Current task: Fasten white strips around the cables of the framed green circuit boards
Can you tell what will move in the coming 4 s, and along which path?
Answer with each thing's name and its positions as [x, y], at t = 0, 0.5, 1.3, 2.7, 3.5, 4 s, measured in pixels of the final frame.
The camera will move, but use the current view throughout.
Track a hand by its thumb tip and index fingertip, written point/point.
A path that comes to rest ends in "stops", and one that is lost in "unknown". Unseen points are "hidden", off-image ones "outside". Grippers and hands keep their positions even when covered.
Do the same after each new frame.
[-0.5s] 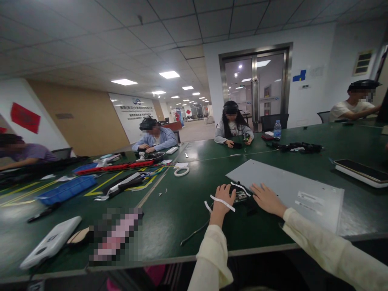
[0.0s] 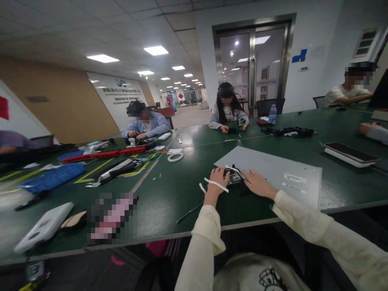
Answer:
gray flat panel: [269, 173] [268, 171] [253, 179] [239, 183] [236, 185] [233, 186]
left hand: [229, 172]/[227, 169] [230, 172]/[228, 169] [233, 174]/[233, 170] [232, 174]/[232, 170] [228, 174]/[228, 170] [237, 176]/[234, 174]
right hand: [245, 181]/[242, 170] [258, 171]/[260, 166] [248, 183]/[245, 174] [264, 171]/[263, 165] [261, 172]/[259, 165] [259, 173]/[258, 165]

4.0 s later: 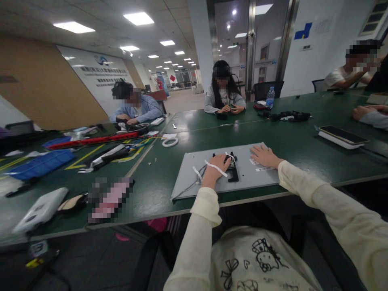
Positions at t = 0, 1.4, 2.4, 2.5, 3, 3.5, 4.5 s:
left hand: [230, 159]/[228, 157] [227, 159]/[224, 160] [221, 157]/[222, 155] [221, 157]/[223, 155] [220, 157]/[222, 156] [220, 157]/[221, 155] [223, 159]/[225, 157]
right hand: [252, 156]/[251, 149] [231, 156]/[228, 153] [230, 157]/[230, 155] [230, 158]/[231, 158] [230, 154]/[232, 155] [230, 154]/[230, 156] [234, 158]/[231, 157]

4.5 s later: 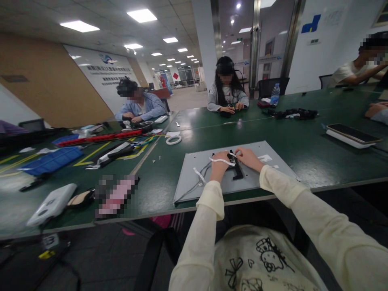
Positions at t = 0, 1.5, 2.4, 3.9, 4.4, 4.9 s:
white strip: [222, 161] [222, 160] [213, 163] [239, 165] stops
left hand: [227, 157]/[228, 155] [226, 157]/[227, 154] [218, 154]/[217, 147] [233, 167]/[233, 165] [233, 167]/[234, 165] [234, 169]/[234, 168]
right hand: [237, 156]/[235, 155] [241, 158]/[240, 152] [235, 153]/[232, 156] [244, 161]/[248, 166] [244, 164]/[248, 168] [243, 166]/[248, 169]

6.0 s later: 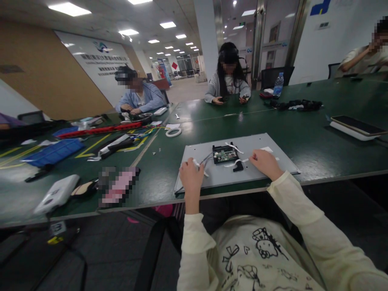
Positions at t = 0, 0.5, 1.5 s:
left hand: [201, 164]/[194, 160] [199, 170]/[198, 161] [200, 159]/[199, 151]

